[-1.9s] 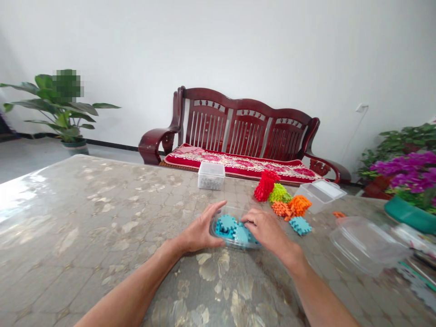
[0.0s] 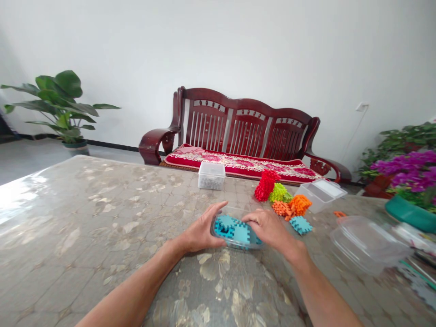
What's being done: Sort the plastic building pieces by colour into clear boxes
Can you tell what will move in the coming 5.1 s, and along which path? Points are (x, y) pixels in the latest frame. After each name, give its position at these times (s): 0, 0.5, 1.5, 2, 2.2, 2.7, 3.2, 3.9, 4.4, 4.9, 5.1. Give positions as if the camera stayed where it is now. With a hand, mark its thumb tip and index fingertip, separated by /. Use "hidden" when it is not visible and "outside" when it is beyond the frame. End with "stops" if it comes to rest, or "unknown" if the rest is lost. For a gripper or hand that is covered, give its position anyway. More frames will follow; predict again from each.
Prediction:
light blue square piece: (300, 224) (298, 226) (268, 220) (250, 217) (247, 218) hidden hidden hidden hidden hidden hidden
light blue square piece: hidden hidden (301, 224) (301, 224) (301, 224) (301, 224) (301, 224) (299, 225) (274, 222) (245, 219) (248, 220)
right hand: (252, 220)/(241, 221) (294, 219)/(296, 219) (250, 221)/(244, 223) (257, 209)/(249, 208) (253, 212)/(245, 210) (246, 219)/(241, 220) (234, 231)/(228, 236) (298, 219)/(300, 220) (276, 210)/(270, 207) (250, 214)/(244, 216) (255, 215)/(251, 217)

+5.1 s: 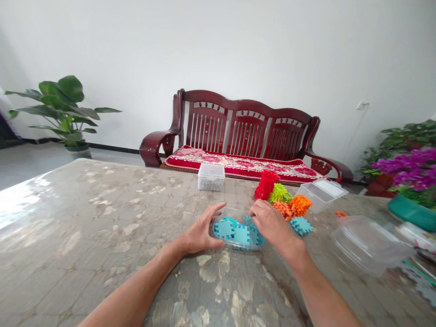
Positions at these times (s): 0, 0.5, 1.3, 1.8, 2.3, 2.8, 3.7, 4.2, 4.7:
light blue square piece: (301, 225) (301, 225) (301, 225) (299, 223) (299, 219) (253, 224) hidden hidden hidden
light blue square piece: hidden hidden hidden hidden hidden (302, 225) (300, 221) (298, 220) (243, 219)
right hand: (255, 216)/(251, 218) (252, 216)/(244, 219) (257, 212)/(248, 215) (298, 223)/(300, 219) (300, 222)/(298, 214) (258, 228)/(248, 215) unknown

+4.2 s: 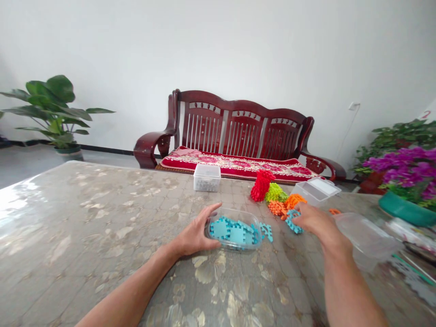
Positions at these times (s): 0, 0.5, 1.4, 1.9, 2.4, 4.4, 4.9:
light blue square piece: (293, 218) (238, 219) hidden hidden hidden hidden hidden
light blue open frame piece: hidden (294, 224) (292, 222) (291, 221) (276, 214) hidden hidden
right hand: (298, 220)/(296, 216) (243, 225)/(235, 213) (263, 212)/(258, 211) (294, 226)/(292, 220) (277, 222)/(270, 207) unknown

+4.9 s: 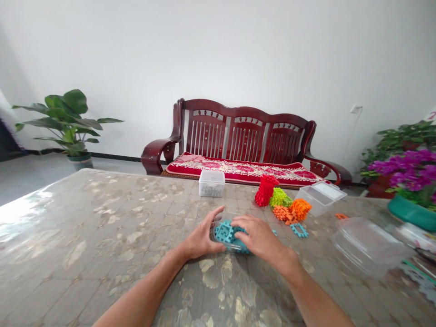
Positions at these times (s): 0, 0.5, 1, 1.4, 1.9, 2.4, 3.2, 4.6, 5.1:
right hand: (239, 232)/(229, 225) (253, 216)/(243, 215) (295, 228)/(298, 220) (296, 231)/(296, 225) (299, 236)/(296, 228) (297, 235)/(292, 224) (294, 235)/(294, 224) (274, 233)/(270, 227) (275, 236)/(270, 230)

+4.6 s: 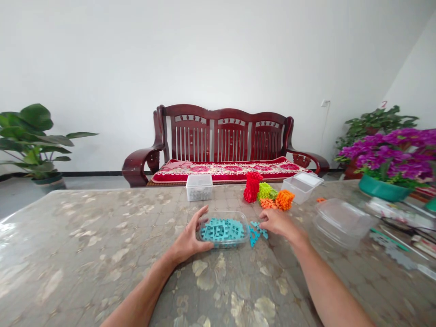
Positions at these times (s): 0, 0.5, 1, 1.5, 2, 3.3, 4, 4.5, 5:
light blue lattice piece: (259, 229) (259, 228) (237, 212) (230, 229) hidden hidden hidden hidden hidden
darker blue triangular piece: (254, 237) (254, 237) (254, 237) (254, 237) (254, 237) (244, 217) (232, 229) (233, 225) (230, 223)
left hand: (214, 244)/(206, 208) (214, 245)/(207, 209) (219, 250)/(212, 210) stops
right hand: (263, 226)/(260, 221) (264, 229)/(260, 225) (244, 214)/(239, 213) (239, 223)/(226, 225) (251, 214)/(240, 210) (246, 216)/(238, 214) (236, 226)/(228, 229) (241, 219)/(233, 220) (239, 224)/(229, 224)

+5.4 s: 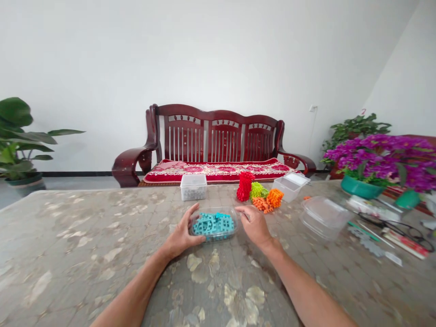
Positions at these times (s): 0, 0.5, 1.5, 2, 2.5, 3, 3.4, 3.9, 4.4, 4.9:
clear plastic lid: (326, 211) (329, 209) (280, 205) (220, 223) (222, 225) (218, 225) (220, 224) (223, 225) (224, 224) (231, 226)
left hand: (207, 237)/(199, 204) (207, 237)/(198, 204) (208, 241)/(200, 207) (204, 247)/(199, 204) (212, 241)/(207, 209) (211, 234)/(206, 211) (211, 230)/(211, 213) (222, 224)/(221, 210) (221, 224)/(220, 210) (229, 226)/(231, 213)
right hand: (243, 214)/(234, 209) (294, 208)/(292, 195) (288, 212)/(283, 206) (245, 227)/(238, 235) (246, 223)/(240, 211) (235, 224)/(229, 211) (235, 224)/(228, 212) (235, 225)/(228, 211) (233, 224)/(228, 212) (239, 221)/(233, 208)

